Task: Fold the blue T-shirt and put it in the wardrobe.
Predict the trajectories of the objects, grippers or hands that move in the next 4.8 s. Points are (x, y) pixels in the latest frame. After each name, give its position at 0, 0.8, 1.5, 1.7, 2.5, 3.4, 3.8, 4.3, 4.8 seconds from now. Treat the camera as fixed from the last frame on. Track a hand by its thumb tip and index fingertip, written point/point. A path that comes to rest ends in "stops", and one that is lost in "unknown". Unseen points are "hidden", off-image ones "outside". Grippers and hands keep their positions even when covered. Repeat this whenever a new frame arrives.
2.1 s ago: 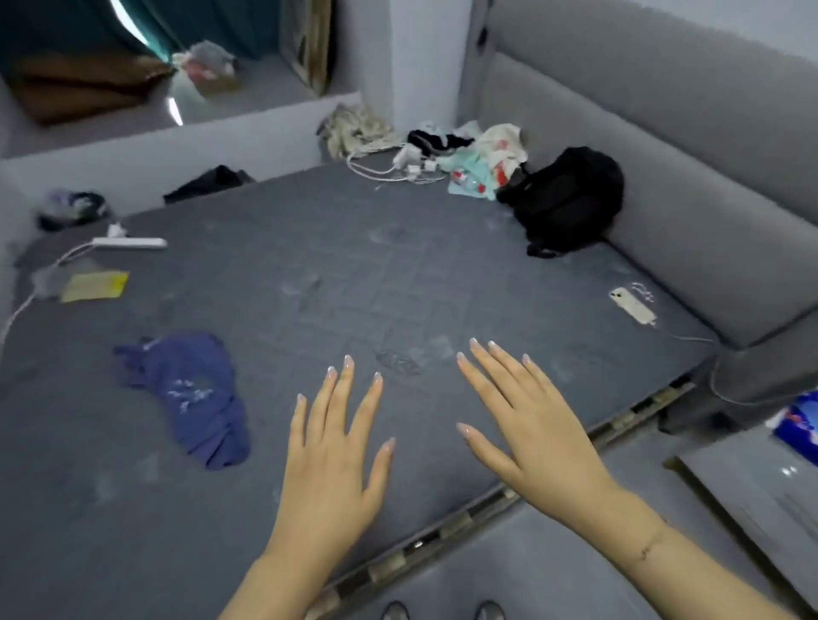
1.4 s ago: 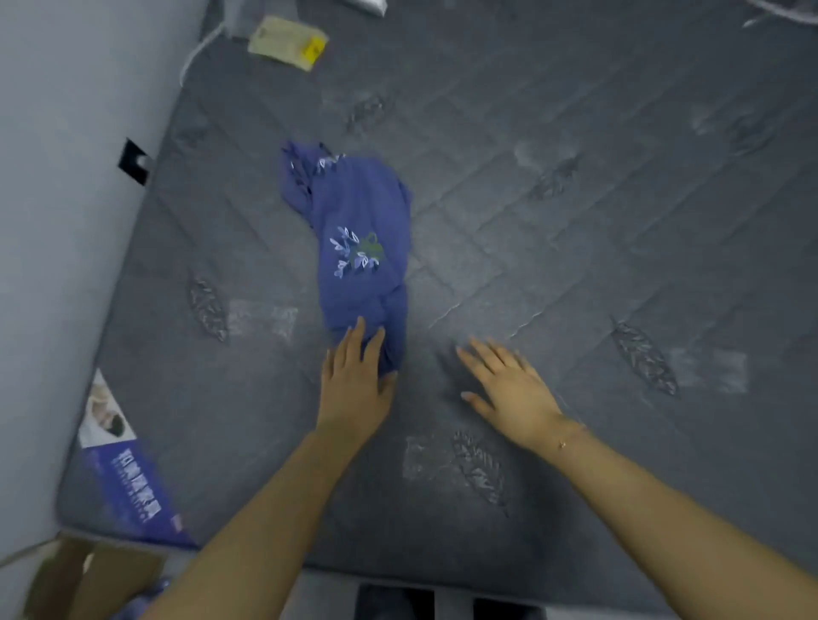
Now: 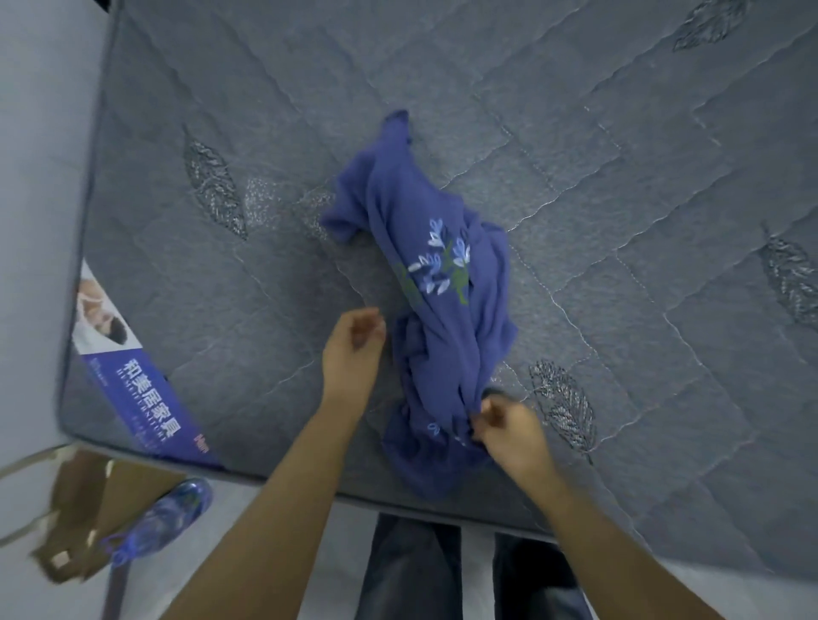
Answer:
blue T-shirt with leaf embroidery: (441, 300) (438, 327) (437, 327) (435, 328) (443, 331) outside hidden hidden hidden
left hand: (379, 328)/(379, 315) (357, 251)/(351, 249) (305, 236)/(315, 234) (285, 247)/(293, 241) (277, 233)/(282, 230) unknown
right hand: (475, 418)/(484, 428) (491, 329)/(489, 311) (446, 257)/(465, 236) (497, 259)/(504, 266) (515, 271)/(513, 268) unknown

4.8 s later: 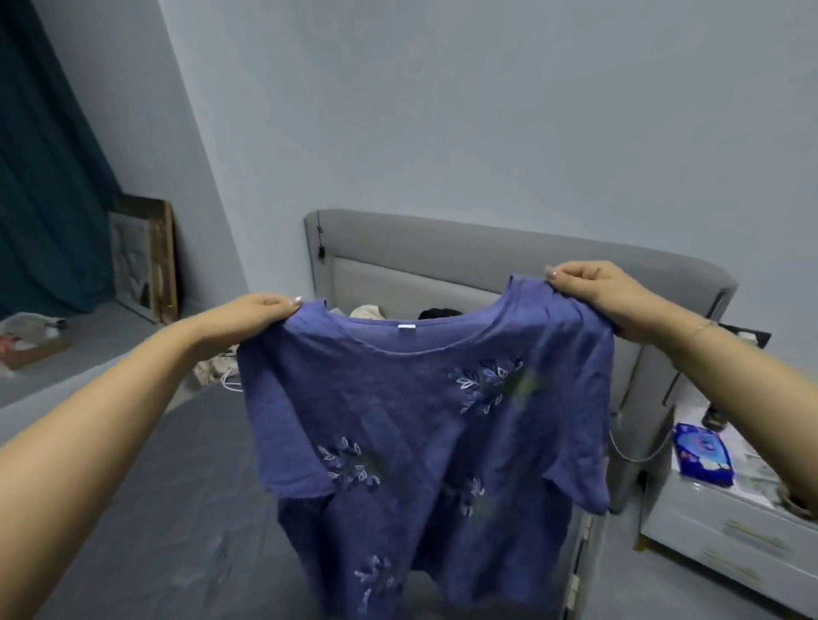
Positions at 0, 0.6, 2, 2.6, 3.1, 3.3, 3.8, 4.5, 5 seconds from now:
blue T-shirt with leaf embroidery: (422, 460) (443, 455) (403, 546) (396, 619) (392, 609) (392, 609) (386, 601) (399, 608) (382, 596)
left hand: (304, 302)/(309, 327) (349, 277)/(345, 303) (279, 592)/(281, 589) outside outside outside outside outside outside
right hand: (543, 272)/(536, 297) (594, 287)/(599, 301) outside outside outside outside outside (503, 594)/(501, 604) (487, 525)/(491, 522)

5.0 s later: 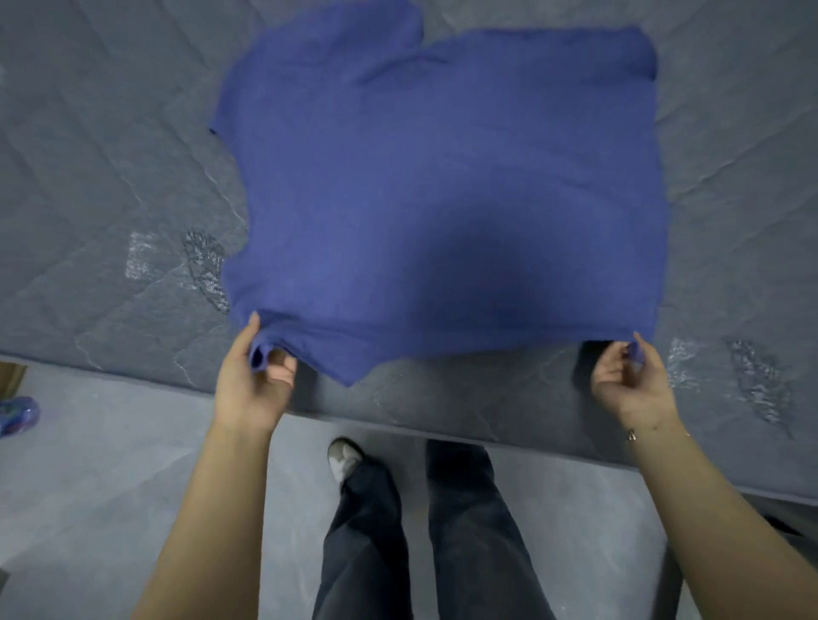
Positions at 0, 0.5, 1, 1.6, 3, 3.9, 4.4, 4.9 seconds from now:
blue T-shirt with leaf embroidery: (447, 192) (452, 171) (450, 177) (448, 234) (442, 233) (471, 247) (467, 255) (449, 286)
left hand: (262, 313)/(270, 304) (294, 282)/(290, 281) (262, 275)/(267, 271) (234, 349)/(232, 357) (250, 337)/(274, 328) (458, 111)/(450, 84) (450, 168)/(441, 170) (429, 276)/(423, 276)
right hand: (628, 330)/(638, 335) (626, 310)/(618, 315) (631, 282)/(622, 276) (610, 385)/(606, 379) (392, 372)/(382, 358) (596, 135)/(608, 101) (649, 212)/(645, 203) (613, 333)/(599, 317)

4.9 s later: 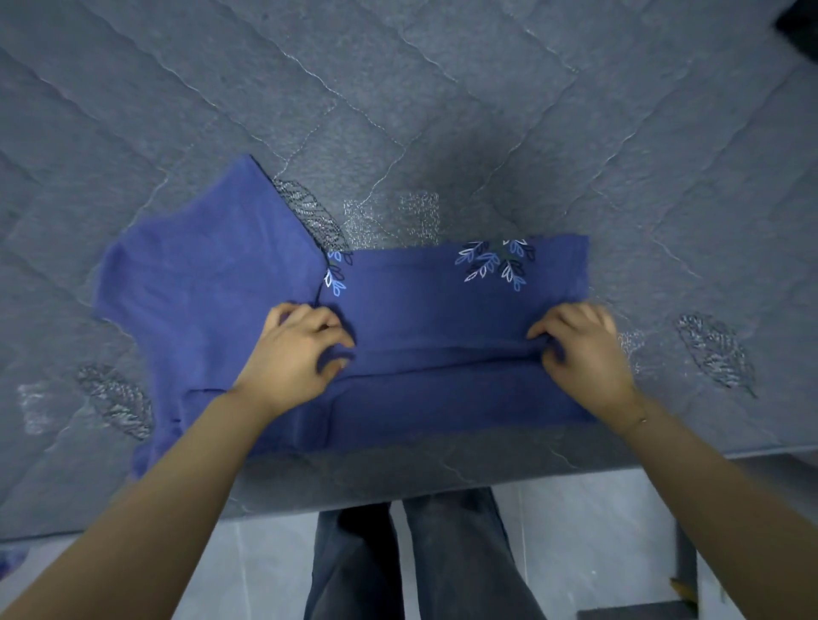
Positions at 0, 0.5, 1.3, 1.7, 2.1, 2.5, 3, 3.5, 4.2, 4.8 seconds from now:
blue T-shirt with leaf embroidery: (377, 345) (389, 343) (343, 356) (277, 353) (281, 361) (292, 359) (347, 347) (374, 348) (370, 340) (381, 323)
left hand: (345, 355)/(342, 350) (389, 303)/(385, 261) (234, 193)/(217, 184) (130, 322)/(113, 329) (136, 342)/(127, 352) (150, 327)/(135, 279) (280, 338)/(291, 298) (301, 404)/(295, 385) (285, 369)/(275, 353) (396, 383)/(409, 342)
right hand: (553, 355)/(535, 341) (475, 288)/(478, 247) (284, 266)/(314, 281) (263, 320)/(278, 322) (274, 330)/(279, 330) (286, 304)/(300, 279) (460, 325)/(475, 335) (533, 392)/(535, 358) (547, 333)/(556, 324) (499, 380)/(514, 339)

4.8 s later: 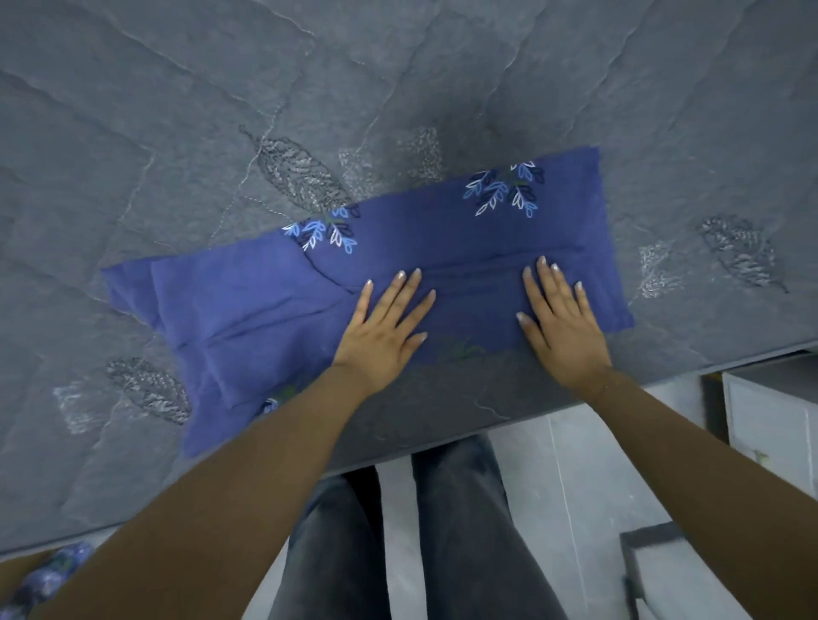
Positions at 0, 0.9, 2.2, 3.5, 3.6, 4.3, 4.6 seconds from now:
blue T-shirt with leaf embroidery: (396, 275) (443, 297) (282, 316) (280, 319) (280, 320) (282, 330) (284, 326)
left hand: (420, 332)/(427, 290) (594, 162)/(591, 162) (155, 275)/(143, 271) (183, 374)/(176, 363) (187, 403)/(179, 398) (200, 286)/(189, 274) (208, 246)/(215, 258)
right hand: (523, 313)/(533, 271) (615, 296)/(615, 293) (236, 460)/(214, 411) (350, 386)/(356, 381) (329, 421)/(327, 431) (368, 322)/(372, 318) (372, 260)/(374, 272)

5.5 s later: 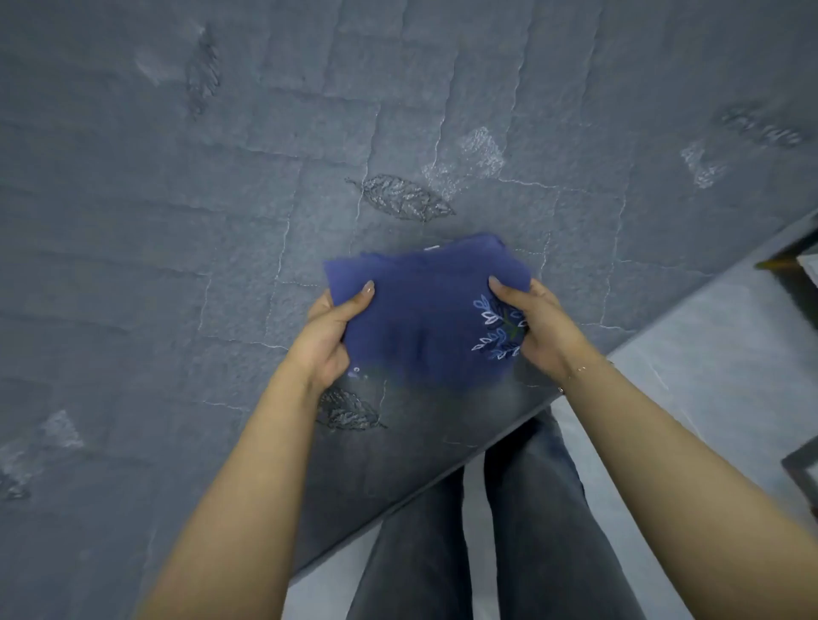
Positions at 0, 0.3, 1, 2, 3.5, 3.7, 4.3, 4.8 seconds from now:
blue T-shirt with leaf embroidery: (428, 317) (688, 372) hidden hidden hidden hidden hidden hidden
left hand: (374, 288)/(377, 275) (565, 290)/(582, 267) unknown
right hand: (486, 284)/(482, 272) outside unknown

